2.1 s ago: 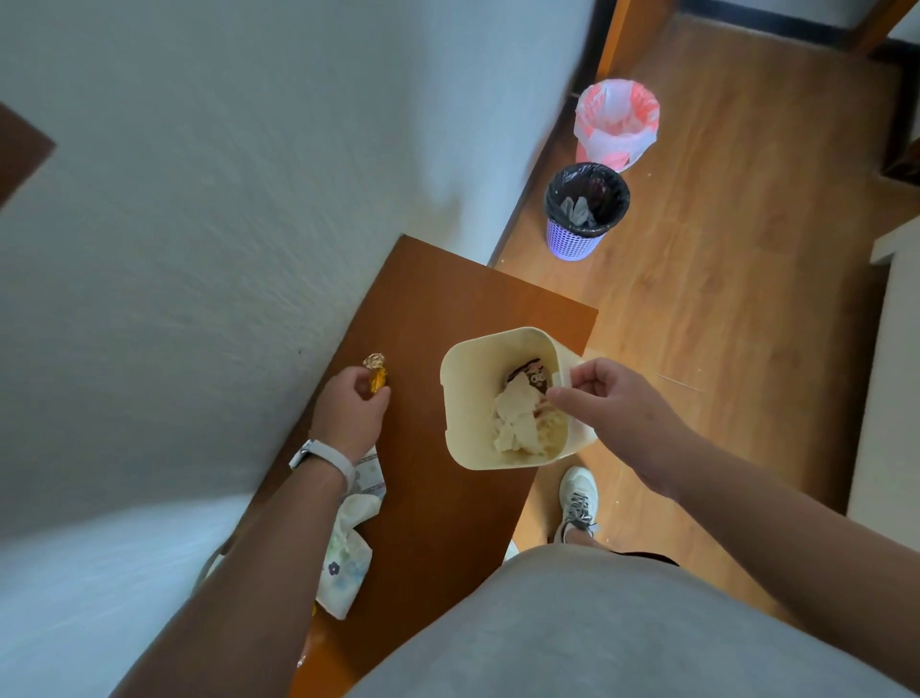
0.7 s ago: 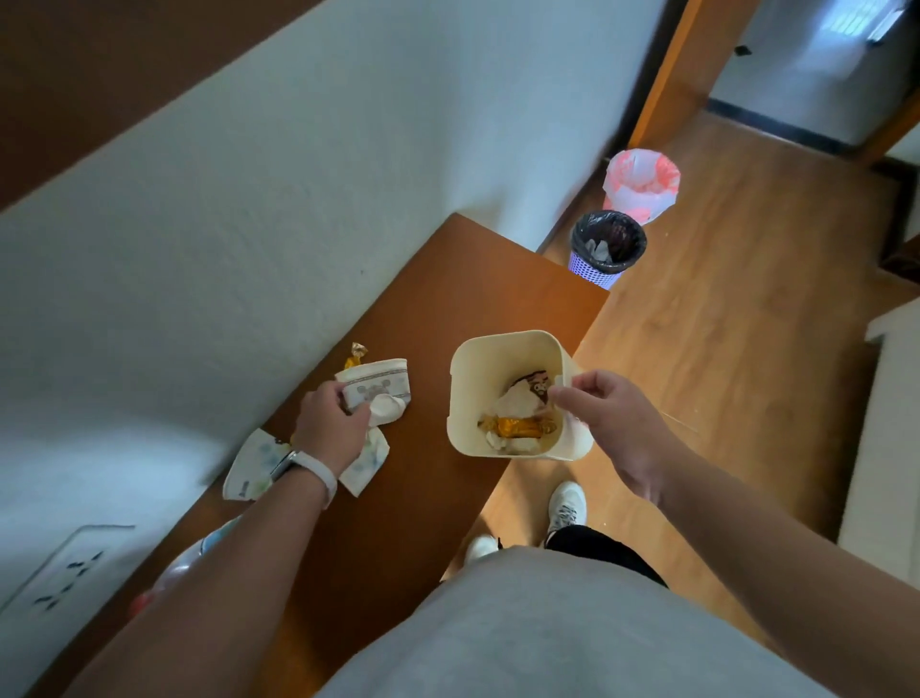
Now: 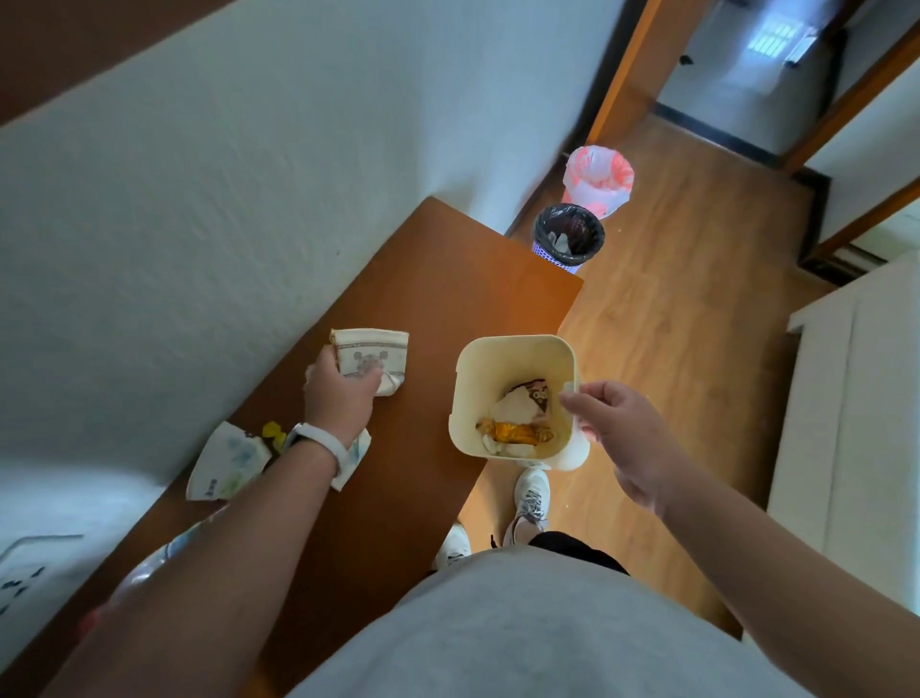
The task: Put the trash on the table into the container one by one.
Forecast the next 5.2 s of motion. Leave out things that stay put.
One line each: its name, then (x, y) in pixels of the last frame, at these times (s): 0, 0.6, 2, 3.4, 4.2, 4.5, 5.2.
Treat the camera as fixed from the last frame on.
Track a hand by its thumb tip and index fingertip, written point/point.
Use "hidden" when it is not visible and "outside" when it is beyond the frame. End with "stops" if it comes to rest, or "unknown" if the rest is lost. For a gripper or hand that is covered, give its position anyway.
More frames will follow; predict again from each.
cream plastic container: (516, 400) (529, 391) (526, 379) (535, 377) (527, 374) (528, 365) (535, 368)
orange candy wrapper: (515, 432) (546, 427) hidden hidden hidden hidden hidden
orange candy wrapper: (328, 352) (328, 352) (327, 356) (501, 412) (494, 411) (496, 400) (492, 409)
flattened paper cup with brown print: (371, 358) (525, 383) (521, 387) (530, 380) (524, 379) (525, 370) (528, 357)
crumpled white tissue: hidden (339, 377) (339, 377) (339, 377) (346, 374) (352, 373) (547, 385)
left hand: (382, 364)/(357, 347) (526, 409)/(512, 373) (322, 381)/(319, 388) (478, 385)/(482, 362) (344, 386)/(331, 372) (341, 378)/(338, 378) (534, 386)/(537, 375)
right hand: (557, 397)/(560, 403) (560, 388)/(565, 395) (565, 372)/(567, 380) (569, 368)/(573, 375) (564, 364)/(565, 372) (566, 354)/(566, 365) (567, 360)/(573, 369)

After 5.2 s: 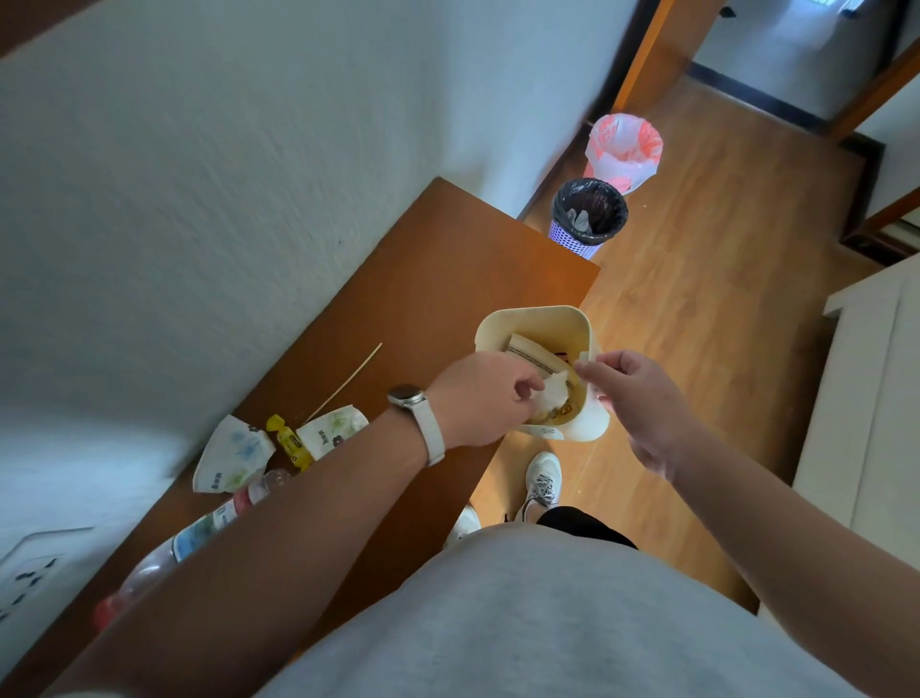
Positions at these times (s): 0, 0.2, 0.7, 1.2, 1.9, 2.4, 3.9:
cream plastic container: (540, 370) (537, 376) (527, 386) (528, 384) (534, 384) (539, 383) (519, 387)
flattened paper cup with brown print: (535, 355) (540, 374) (526, 383) (527, 381) (529, 381) (533, 380) (519, 383)
thin wooden stick: (345, 383) (345, 383) (350, 377) (356, 377) (499, 438) (493, 411) (455, 447)
flattened paper cup with dark flower: (332, 430) (332, 430) (332, 430) (332, 430) (332, 430) (332, 430) (354, 412)
left hand: (538, 391)/(542, 378) (527, 391)/(532, 372) (343, 388)/(332, 375) (332, 394)/(327, 391) (473, 404)/(478, 408) (492, 396)/(495, 393) (364, 374)/(350, 371)
right hand: (574, 363)/(580, 372) (569, 367)/(576, 375) (563, 377)/(570, 384) (568, 375)/(573, 381) (568, 373)/(573, 380) (573, 370)/(578, 380) (550, 374)/(559, 379)

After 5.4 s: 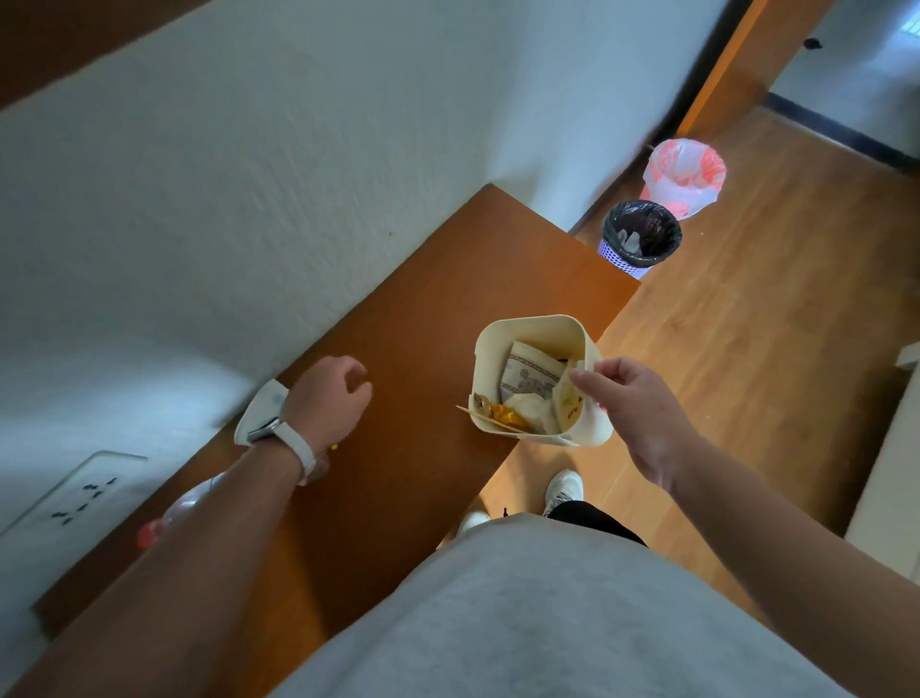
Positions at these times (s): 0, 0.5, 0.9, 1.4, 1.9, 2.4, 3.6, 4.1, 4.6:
cream plastic container: (538, 380) (530, 383) (528, 386) (528, 391) (546, 403) (537, 402) (526, 394) (539, 393) (534, 389)
orange candy wrapper: (502, 413) (493, 416) (492, 416) (490, 421) (495, 428) (499, 435) (489, 428) (498, 431) hidden
flattened paper cup with brown print: (529, 374) (524, 376) (523, 378) (522, 383) (537, 385) (526, 393) (513, 386) hidden hidden
thin wooden stick: (489, 419) (482, 421) (479, 423) (479, 428) (483, 434) (486, 440) (477, 432) hidden hidden
flattened paper cup with dark flower: (569, 399) (558, 404) (552, 408) (552, 417) (563, 427) (557, 425) (543, 410) (552, 411) (554, 404)
yellow candy wrapper: (333, 446) (333, 420) (345, 391) (453, 355) (537, 453) (528, 449) (518, 440) (524, 439) (523, 435)
flattened paper cup with blue-green print: (262, 410) (262, 410) (262, 410) (262, 410) (262, 410) (262, 410) (419, 357) (506, 384) (497, 389)
left hand: (368, 381)/(363, 369) (341, 407)/(321, 397) (343, 400)/(332, 384) (464, 355)/(455, 330) (527, 426)/(528, 415) (346, 376)/(340, 369) (412, 360)/(400, 356) (512, 381)/(497, 355) (483, 376)/(476, 348)
right hand: (571, 370)/(575, 379) (565, 376)/(570, 384) (561, 379)/(569, 389) (562, 385)/(571, 394) (571, 398)/(579, 402) (569, 395)/(576, 399) (558, 379)/(565, 385) (566, 383)/(571, 389) (566, 373)/(570, 384)

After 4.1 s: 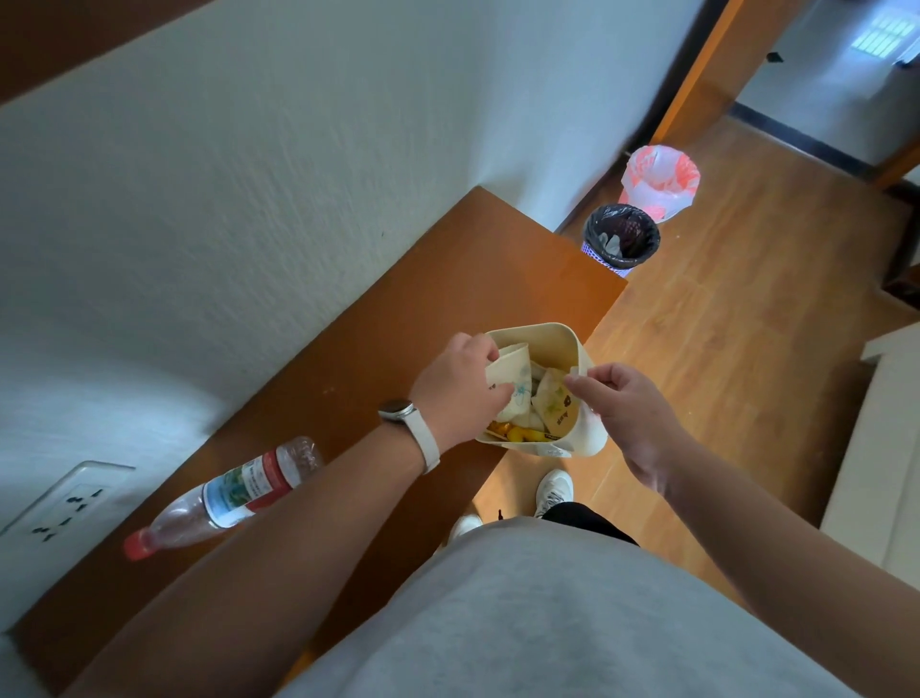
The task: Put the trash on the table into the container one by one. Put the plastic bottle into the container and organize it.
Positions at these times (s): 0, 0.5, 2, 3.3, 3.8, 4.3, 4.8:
cream plastic container: (538, 389) (533, 385) (439, 392) (571, 382) (584, 371) (564, 354) (545, 316)
plastic bottle with red cap: (230, 496) (230, 496) (261, 435) (565, 401) (573, 386) (540, 361) (525, 303)
flattened paper cup with dark flower: (556, 403) (556, 397) (466, 396) hidden hidden hidden hidden
yellow candy wrapper: (526, 433) (525, 430) (448, 437) hidden hidden hidden hidden
flattened paper cup with blue-green print: (509, 379) (502, 383) (378, 416) (558, 352) (575, 342) (541, 316) (542, 256)
left hand: (511, 377)/(495, 352) (483, 373)/(474, 346) (276, 477)/(239, 433) (545, 398)/(568, 336) (550, 403)/(550, 324) (505, 373)/(478, 318) (502, 335)/(494, 328)
right hand: (566, 377)/(568, 384) (564, 368)/(568, 379) (464, 371)/(478, 377) (596, 377)/(607, 383) (612, 367)/(618, 366) (604, 351)/(604, 356) (592, 320)/(584, 329)

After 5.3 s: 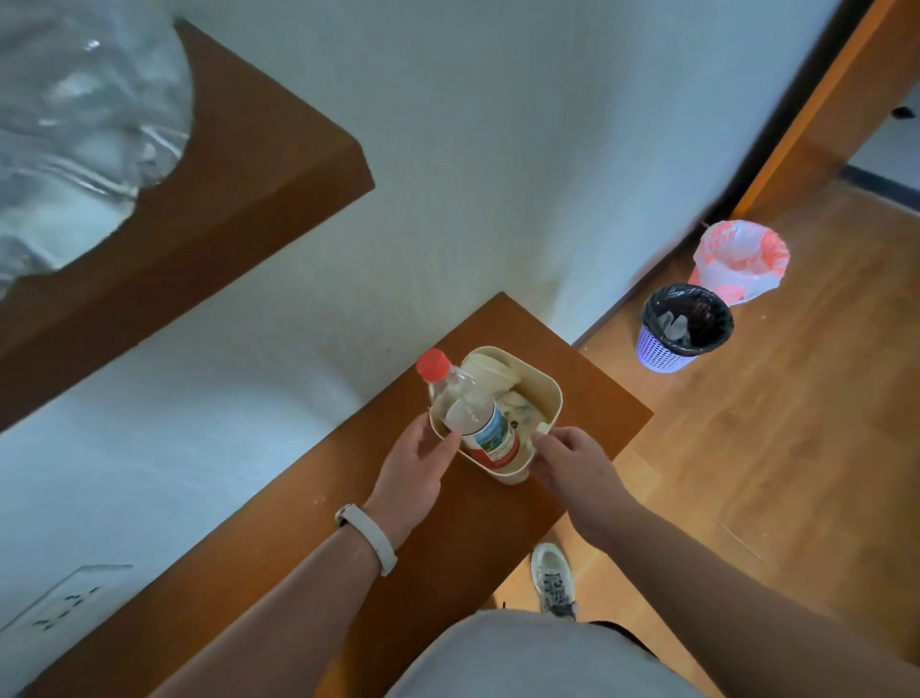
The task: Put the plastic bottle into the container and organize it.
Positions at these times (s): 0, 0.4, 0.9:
cream plastic container: (497, 413) (483, 368) (473, 346)
plastic bottle with red cap: (470, 412) (459, 364) (449, 344)
flattened paper cup with blue-green print: (490, 374) (483, 333) (474, 314)
left hand: (462, 427)/(458, 410) (471, 393)/(447, 359) (490, 390)/(433, 341)
right hand: (532, 432)/(533, 438) (507, 390)/(524, 397) (492, 375)/(512, 341)

